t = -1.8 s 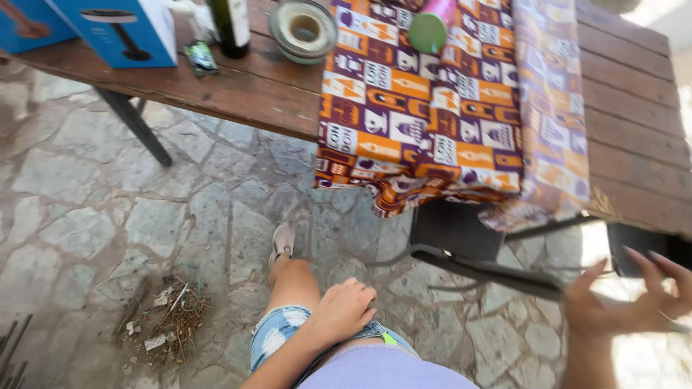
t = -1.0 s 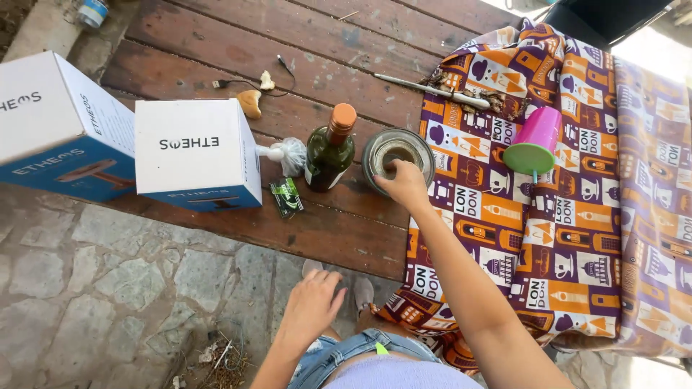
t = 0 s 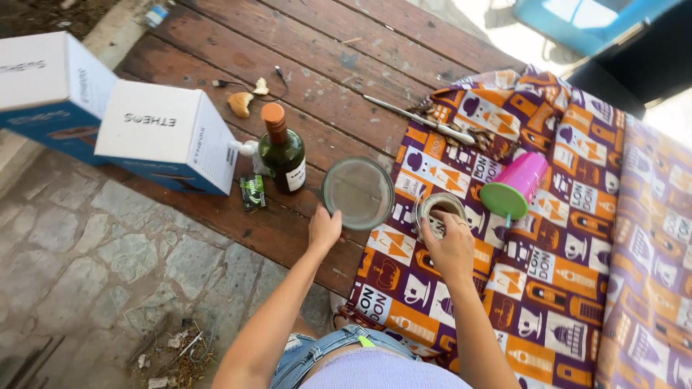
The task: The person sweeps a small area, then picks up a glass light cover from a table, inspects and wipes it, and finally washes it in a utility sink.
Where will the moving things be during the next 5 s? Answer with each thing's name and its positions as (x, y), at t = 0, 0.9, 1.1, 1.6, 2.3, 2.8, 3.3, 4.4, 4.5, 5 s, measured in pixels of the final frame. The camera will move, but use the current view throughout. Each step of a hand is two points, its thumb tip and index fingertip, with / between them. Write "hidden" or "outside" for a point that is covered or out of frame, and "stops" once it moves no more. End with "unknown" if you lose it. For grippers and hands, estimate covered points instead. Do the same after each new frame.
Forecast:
round ribbed glass light cover: (358, 193) outside outside outside outside outside outside outside outside outside
roll of clear packing tape: (440, 215) (417, 258) (411, 268) (411, 268) hidden hidden hidden hidden hidden hidden
left hand: (346, 212)/(326, 207) outside outside outside outside outside outside outside outside outside
right hand: (425, 221)/(433, 213) (241, 358)/(271, 348) outside outside outside outside outside outside outside outside

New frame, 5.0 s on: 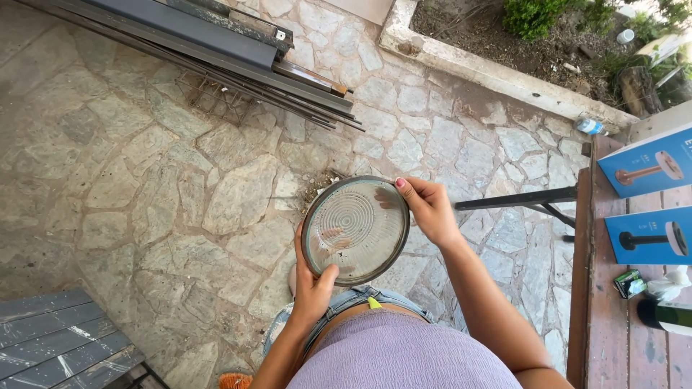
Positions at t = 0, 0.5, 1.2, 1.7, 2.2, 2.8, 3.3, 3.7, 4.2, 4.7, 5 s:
round ribbed glass light cover: (356, 230) (362, 234) (368, 235) (377, 242) (380, 239) (383, 245) (383, 249) (386, 248) (375, 225) (373, 193) (375, 208)
left hand: (331, 266)/(303, 220) (336, 266)/(317, 218) (338, 264)/(323, 212) (345, 267)/(344, 217) (344, 263)/(337, 208) (344, 268)/(352, 210) (342, 268)/(352, 217) (341, 265)/(354, 216) (339, 220)/(345, 183) (368, 224)/(328, 181) (360, 241)/(324, 184)
right hand: (398, 182)/(382, 190) (404, 189)/(388, 184) (395, 183)/(385, 198) (406, 190)/(398, 199) (392, 184)/(408, 210) (399, 189)/(430, 207) (403, 191)/(415, 213) (395, 190)/(396, 205) (420, 154)/(390, 187) (428, 170)/(394, 179) (413, 173)/(399, 192)

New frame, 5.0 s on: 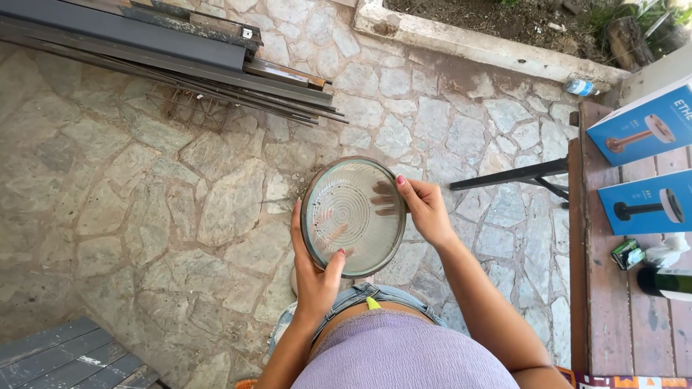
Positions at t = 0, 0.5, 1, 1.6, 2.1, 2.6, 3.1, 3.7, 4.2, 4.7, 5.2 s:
round ribbed glass light cover: (354, 217) (353, 216) (343, 219) (354, 220) (357, 229) (356, 237) (355, 231) (359, 247) (360, 254) (360, 251) (353, 237)
left hand: (341, 254)/(296, 200) (332, 257)/(297, 197) (327, 259)/(294, 198) (329, 259)/(297, 197) (331, 267)/(306, 202) (329, 274)/(306, 209) (324, 267)/(310, 198) (318, 275)/(313, 207) (322, 282)/(319, 214) (325, 275)/(321, 214) (322, 256)/(316, 201)
right hand: (390, 175)/(378, 196) (403, 174)/(386, 186) (392, 178)/(377, 186) (385, 170)/(375, 178) (392, 175)/(383, 184) (389, 182)/(382, 190) (379, 178)/(370, 175) (384, 186)/(377, 189) (382, 192)/(377, 197) (379, 193)/(377, 202) (380, 184)/(374, 192)

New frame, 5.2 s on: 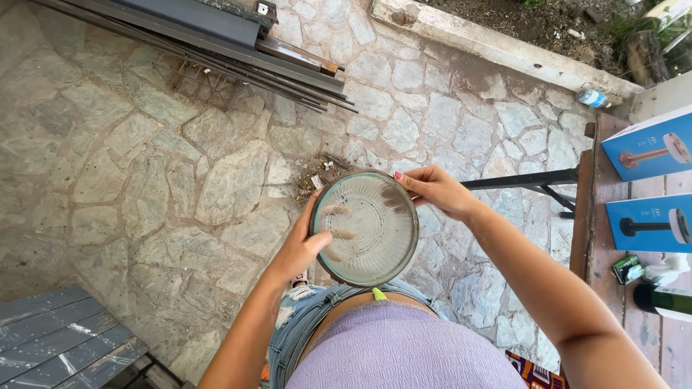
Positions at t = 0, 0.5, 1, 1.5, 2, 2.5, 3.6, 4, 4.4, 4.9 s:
round ribbed glass light cover: (363, 228) (372, 231) (374, 241) (373, 207) (363, 195) (362, 190) (367, 188) (384, 178) (383, 178) (393, 202)
left hand: (332, 245)/(329, 189) (333, 243)/(341, 184) (337, 253)/(354, 195) (339, 191)/(334, 155) (364, 246)/(326, 186) (358, 243)/(325, 183) (358, 234)/(331, 180) (364, 220)/(339, 177) (346, 213)/(325, 168) (342, 185)/(342, 170)
right hand: (395, 176)/(387, 185) (385, 176)/(378, 179) (390, 180)/(387, 187) (396, 152)/(381, 176) (400, 159)/(387, 165) (408, 152)/(399, 159) (417, 155)/(395, 160) (432, 160)/(393, 157) (428, 170)/(390, 162) (448, 188)/(417, 169)

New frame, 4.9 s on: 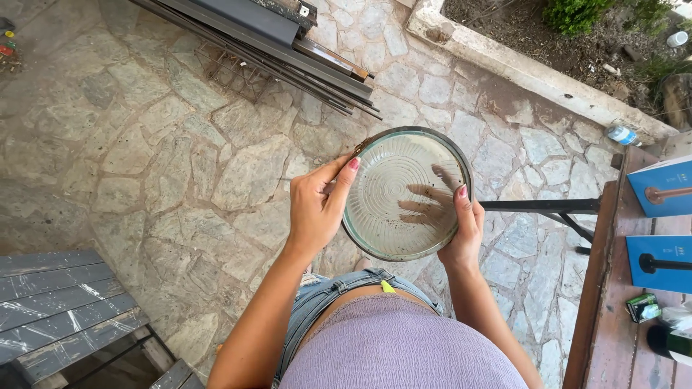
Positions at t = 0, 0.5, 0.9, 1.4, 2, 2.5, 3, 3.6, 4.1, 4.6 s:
round ribbed glass light cover: (407, 193) (395, 208) (382, 195) (391, 200) (388, 199) (383, 199) (390, 202) (370, 186) (373, 191) (374, 193)
left hand: (359, 168)/(361, 155) (323, 151)/(339, 141) (339, 165)/(339, 155) (337, 175)/(337, 157) (340, 170)/(339, 159) (338, 195)/(338, 176) (366, 219)/(340, 185) (345, 203)/(332, 178) (332, 209)/(319, 185) (334, 207)/(322, 183)
right hand: (463, 186)/(434, 167) (441, 179)/(423, 189) (434, 188)/(412, 170) (411, 190)/(419, 176) (410, 190)/(419, 177) (452, 177)/(422, 196) (443, 166)/(426, 176) (455, 171)/(428, 164) (433, 185)/(421, 192) (431, 188)/(419, 200)

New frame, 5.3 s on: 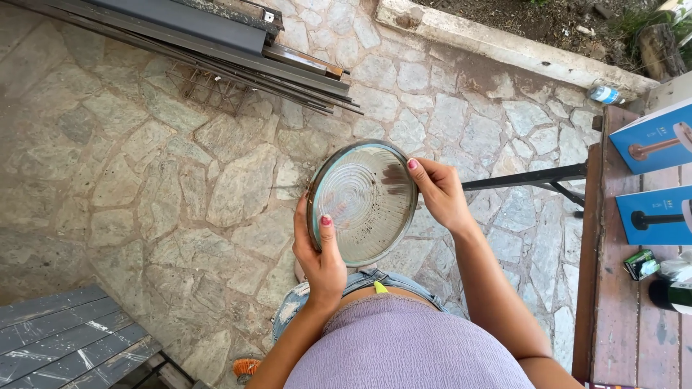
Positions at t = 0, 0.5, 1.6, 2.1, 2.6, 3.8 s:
round ribbed glass light cover: (362, 203) (365, 207) (347, 209) (336, 200) (354, 201) (347, 203)
left hand: (320, 216)/(307, 193) (334, 228)/(309, 193) (296, 205)/(308, 197) (292, 208)/(308, 205) (314, 194)/(332, 203) (341, 201)/(308, 193)
right hand: (416, 165)/(404, 174) (419, 160)/(407, 176) (402, 193)/(417, 226) (385, 186)/(398, 189) (352, 241)/(356, 238) (386, 182)/(378, 182)

